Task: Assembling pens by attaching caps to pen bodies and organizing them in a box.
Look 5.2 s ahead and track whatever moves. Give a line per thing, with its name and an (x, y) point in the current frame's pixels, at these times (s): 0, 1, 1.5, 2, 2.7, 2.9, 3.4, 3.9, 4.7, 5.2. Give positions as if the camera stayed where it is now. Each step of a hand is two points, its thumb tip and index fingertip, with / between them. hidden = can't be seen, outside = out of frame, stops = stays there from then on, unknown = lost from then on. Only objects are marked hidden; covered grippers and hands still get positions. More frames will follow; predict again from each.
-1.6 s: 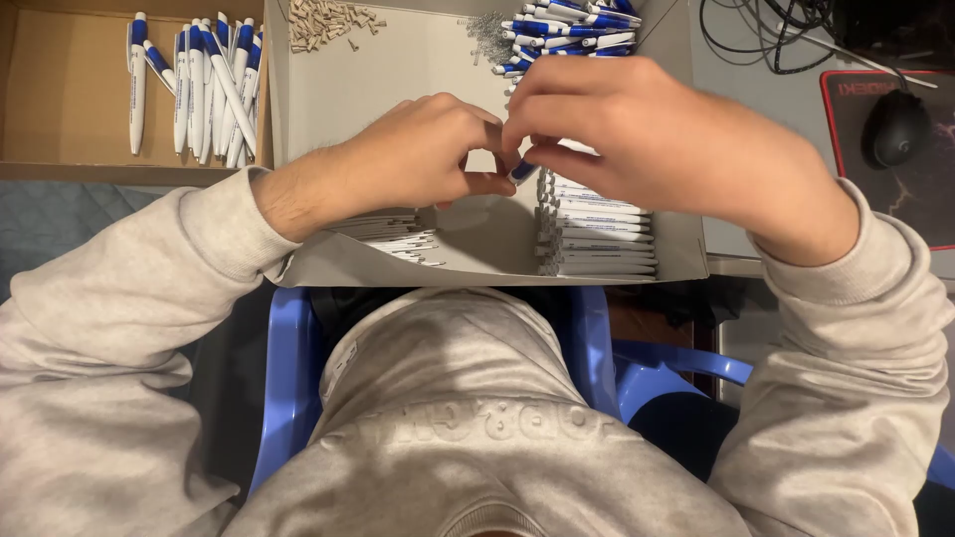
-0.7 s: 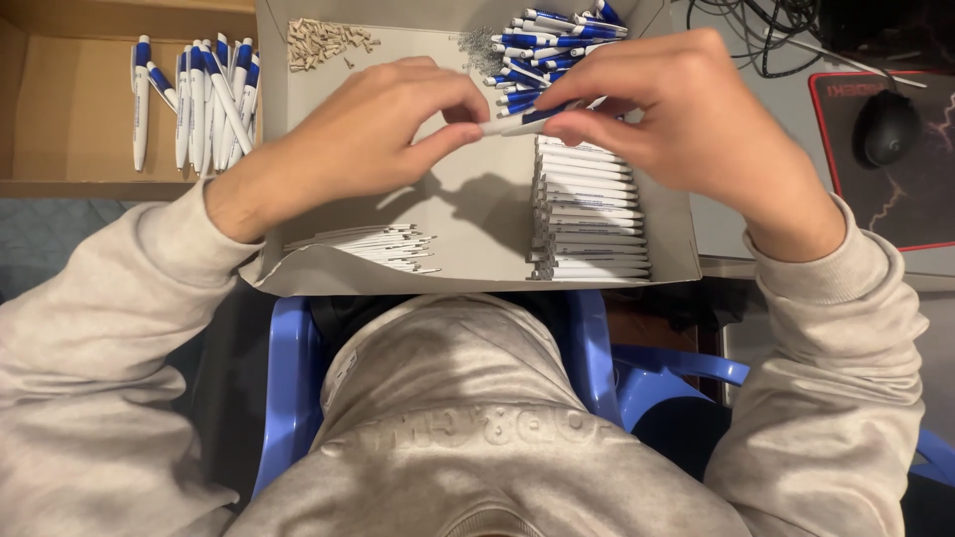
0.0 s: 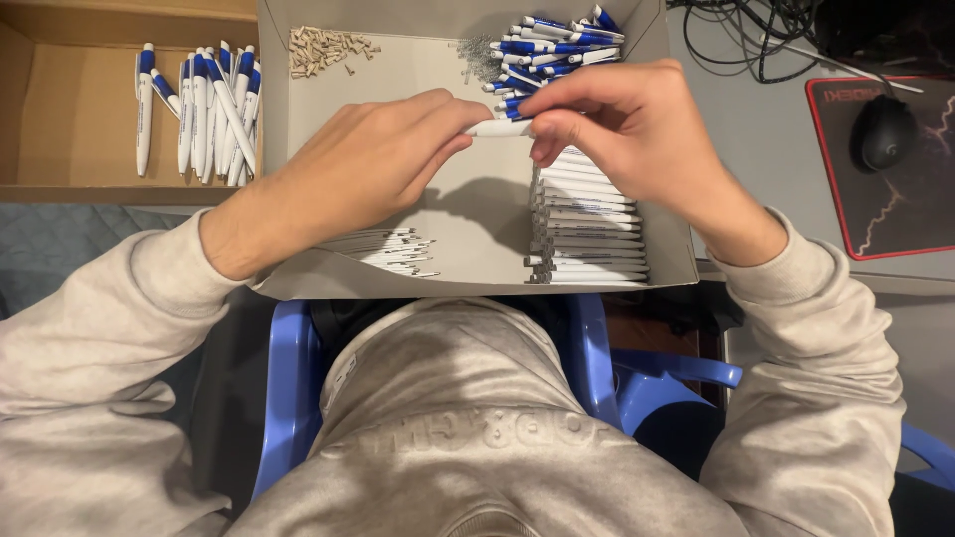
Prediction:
white pen with blue cap: (483, 130) (468, 151) (472, 149) (476, 141) stops
left hand: (460, 146)/(482, 120) (447, 162)/(472, 145) (443, 162)/(468, 145) (448, 147)/(462, 140) (436, 150)/(454, 136) (433, 145)/(451, 131) (432, 158)/(451, 136) (431, 154)/(447, 138) (433, 144)/(442, 133) (439, 145)/(444, 141)
right hand: (532, 116)/(524, 118) (530, 159)/(532, 154) (536, 138)/(539, 170) (538, 153)/(536, 136) (547, 126)/(551, 154) (548, 126)/(544, 141) (546, 134)/(546, 143) (541, 137)/(545, 132) (543, 137)/(544, 138) (548, 130)/(553, 168)

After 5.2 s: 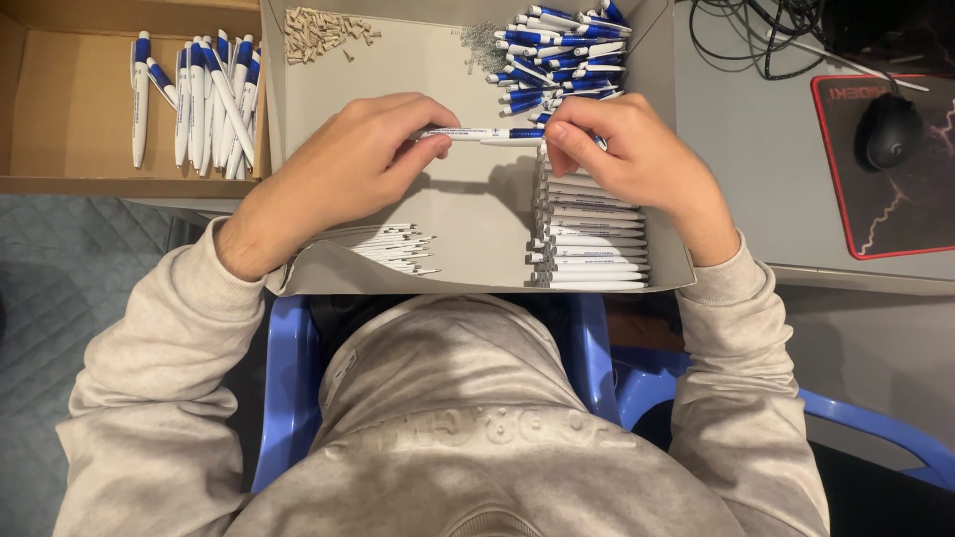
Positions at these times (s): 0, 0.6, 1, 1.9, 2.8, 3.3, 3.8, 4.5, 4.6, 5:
white pen with blue cap: (477, 134) (481, 131) (476, 141) (482, 150) (482, 144) (478, 154) (190, 52) (166, 77) (164, 80) (176, 81)
left hand: (443, 141)/(449, 138) (443, 134)/(448, 138) (439, 149)/(440, 138) (450, 158)/(453, 156) (458, 142)/(461, 161) (460, 167)/(470, 159) (151, 15)/(167, 50) (172, 62)/(138, 67) (167, 60)/(149, 82) (197, 68)/(158, 89)
right hand: (554, 127)/(558, 165) (550, 130)/(555, 160) (550, 126)/(556, 166) (540, 147)/(533, 166) (543, 149)/(554, 179) (541, 153)/(536, 163) (540, 173)/(531, 185) (538, 184)/(535, 194) stops

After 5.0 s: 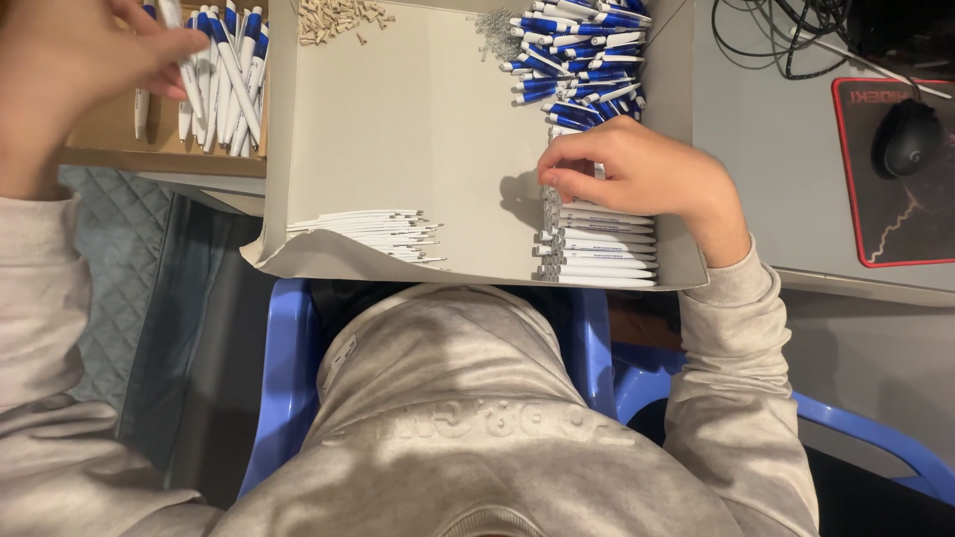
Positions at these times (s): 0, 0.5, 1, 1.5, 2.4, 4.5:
white pen with blue cap: (182, 52) (261, 62) stops
thin white ink refill: hidden hidden (365, 213) (392, 184) (572, 106) (551, 132)
left hand: (204, 40)/(163, 60) (296, 73)/(287, 72) (366, 197)/(363, 206) (419, 168)/(409, 174) (481, 61)/(492, 60) (490, 52)/(481, 63)
right hand: (551, 177)/(547, 188) (551, 178)/(550, 191) (554, 180)/(551, 192) (552, 179)/(548, 188) (566, 138)/(571, 162) (560, 170)/(590, 186)

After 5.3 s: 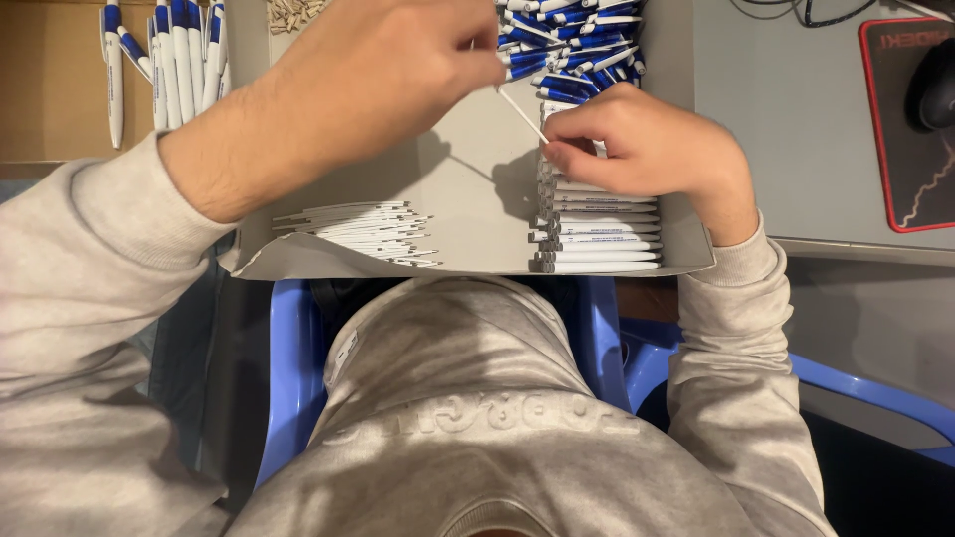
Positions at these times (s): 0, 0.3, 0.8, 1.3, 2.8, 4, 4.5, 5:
thin white ink refill: (524, 116) (528, 116) (538, 118) (478, 121) (480, 126) hidden hidden hidden
small metal spring: (497, 85) (503, 101) (527, 110) hidden (479, 126) hidden hidden hidden
white pen barrel: hidden hidden hidden (593, 211) (524, 141) (485, 152) stops
left hand: (458, 62)/(460, 67) (481, 83)/(477, 89) (526, 105)/(524, 103) (470, 75)/(468, 85) (438, 135)/(462, 124) unknown
right hand: (553, 150)/(594, 161) (557, 135)/(584, 153) (554, 126)/(578, 160) (580, 201)/(550, 211) (506, 148)/(484, 118) (485, 148)/(488, 131) (492, 159)/(488, 143) (488, 157)/(485, 157)

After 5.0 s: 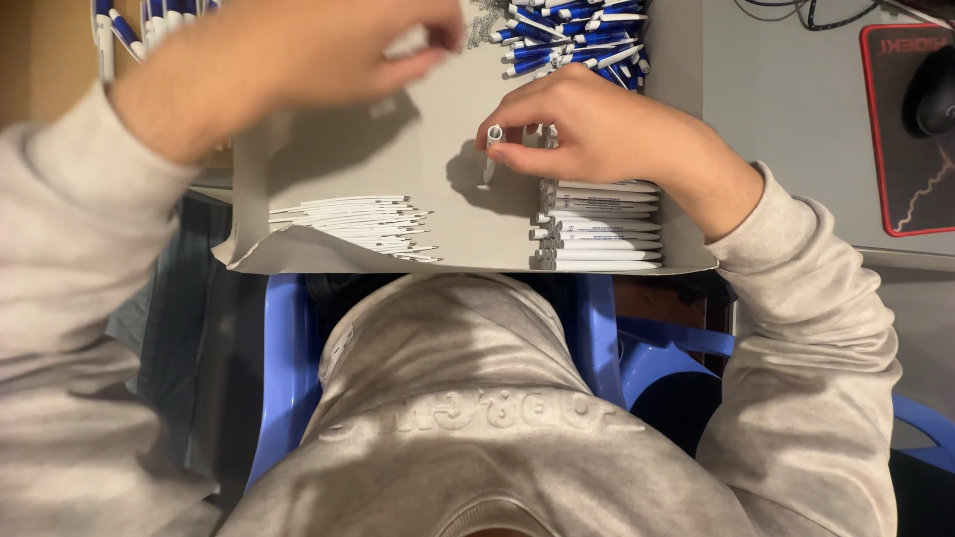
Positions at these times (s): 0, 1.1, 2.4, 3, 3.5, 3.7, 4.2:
small beige plunger piece: (452, 45) (498, 141) stops
left hand: (441, 59)/(445, 54) (482, 140)/(495, 133) (492, 136)/(502, 137) (473, 163)/(513, 144) (485, 149)/(503, 137) (491, 153)/(505, 142) (490, 155)/(499, 145)
right hand: (491, 154)/(488, 153) (492, 166)/(494, 164) (490, 166)/(490, 164) (519, 141)/(499, 118) (554, 77)/(542, 70) (559, 89)/(531, 95) (572, 80)/(562, 84)

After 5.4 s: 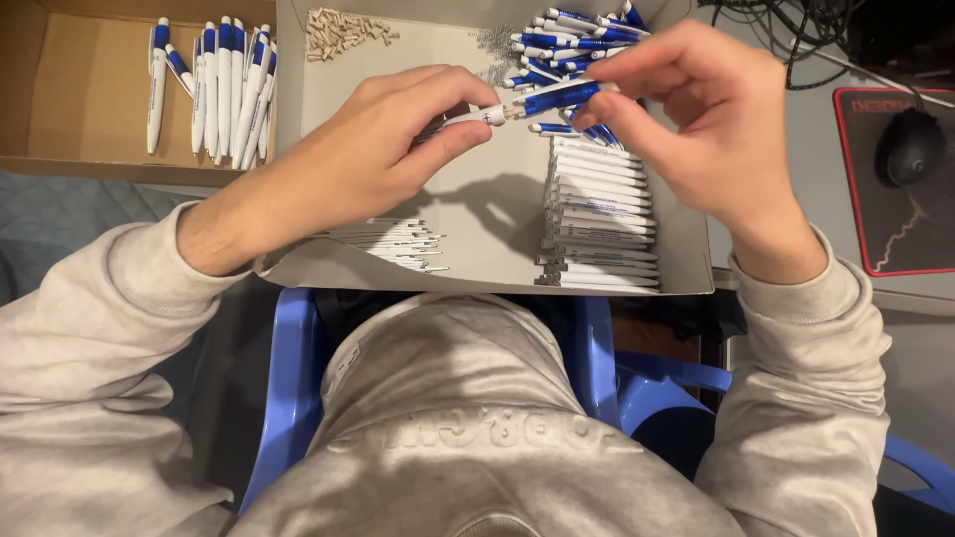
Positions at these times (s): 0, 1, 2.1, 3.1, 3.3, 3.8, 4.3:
white pen barrel: (455, 122) (461, 141) (475, 197) (486, 191) stops
blue pen cap with white clip: (564, 95) (531, 136) (527, 193) (529, 189) (525, 187) (535, 180) (535, 182)
left hand: (484, 128)/(491, 116) (485, 154)/(484, 148) (493, 204)/(486, 191) (493, 196)/(493, 192) (487, 185)/(488, 188) (492, 196)/(509, 168) (488, 195)/(497, 184)
right hand: (588, 95)/(600, 76) (550, 146)/(550, 124) (543, 193)/(533, 197) (558, 187)/(541, 196) (556, 185)/(544, 198) (558, 176)/(551, 198) (558, 186)/(545, 178)

